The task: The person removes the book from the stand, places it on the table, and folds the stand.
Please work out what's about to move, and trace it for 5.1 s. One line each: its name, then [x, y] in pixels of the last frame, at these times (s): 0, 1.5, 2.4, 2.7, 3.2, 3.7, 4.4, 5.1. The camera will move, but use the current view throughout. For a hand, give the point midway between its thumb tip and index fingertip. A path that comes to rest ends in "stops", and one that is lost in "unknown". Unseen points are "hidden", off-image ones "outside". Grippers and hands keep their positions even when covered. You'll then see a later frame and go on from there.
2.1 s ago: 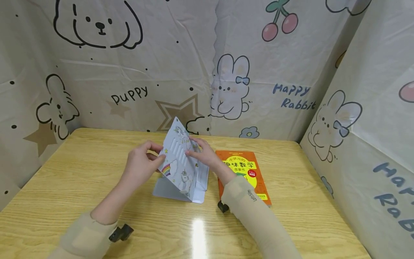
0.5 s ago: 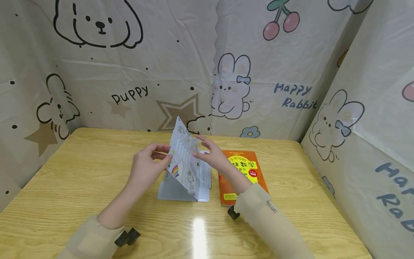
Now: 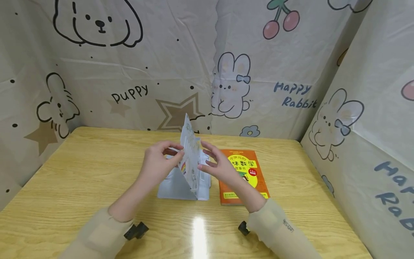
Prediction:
light blue folding book stand with unicorn print: [189, 165] [198, 164] stops
left hand: [184, 151] [201, 148] [184, 153] [183, 157] [181, 161] [181, 163] [183, 166] [185, 168]
right hand: [200, 152] [198, 165] [200, 165] stops

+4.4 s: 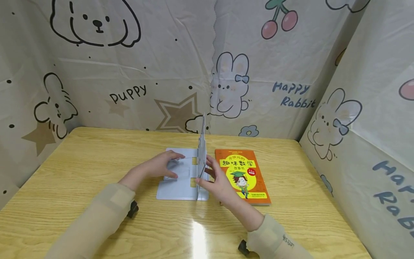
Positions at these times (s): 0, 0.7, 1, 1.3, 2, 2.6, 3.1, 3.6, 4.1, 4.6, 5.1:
light blue folding book stand with unicorn print: [197, 164] [196, 164] [196, 164] [196, 164] [196, 164] [196, 164] [196, 164] [194, 164] [192, 164] [189, 164] [186, 164]
left hand: [182, 166] [184, 168] [184, 169] [184, 170] [183, 164] [178, 147] [177, 139] [186, 135] [192, 134] [189, 134] [182, 136]
right hand: [201, 165] [200, 165] [200, 165] [200, 165] [200, 165] [199, 165] [198, 165] [195, 165] [191, 166] [187, 166] [192, 164]

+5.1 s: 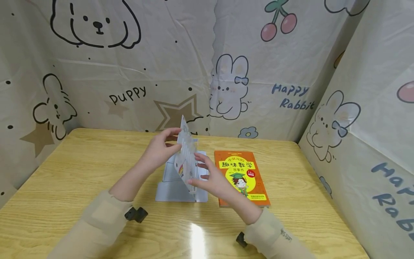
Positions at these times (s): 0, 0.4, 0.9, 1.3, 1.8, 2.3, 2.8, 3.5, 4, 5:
light blue folding book stand with unicorn print: [186, 165] [183, 166] [180, 166] [177, 167] [175, 168] [172, 170] [171, 172] stops
left hand: [182, 137] [173, 139] [163, 142] [157, 145] [152, 150] [148, 156] [146, 162] [145, 166] [145, 167] [177, 171]
right hand: [192, 165] [197, 161] [198, 160] [200, 160] [201, 160] [201, 163] [200, 167] [199, 167] [198, 167] [196, 169]

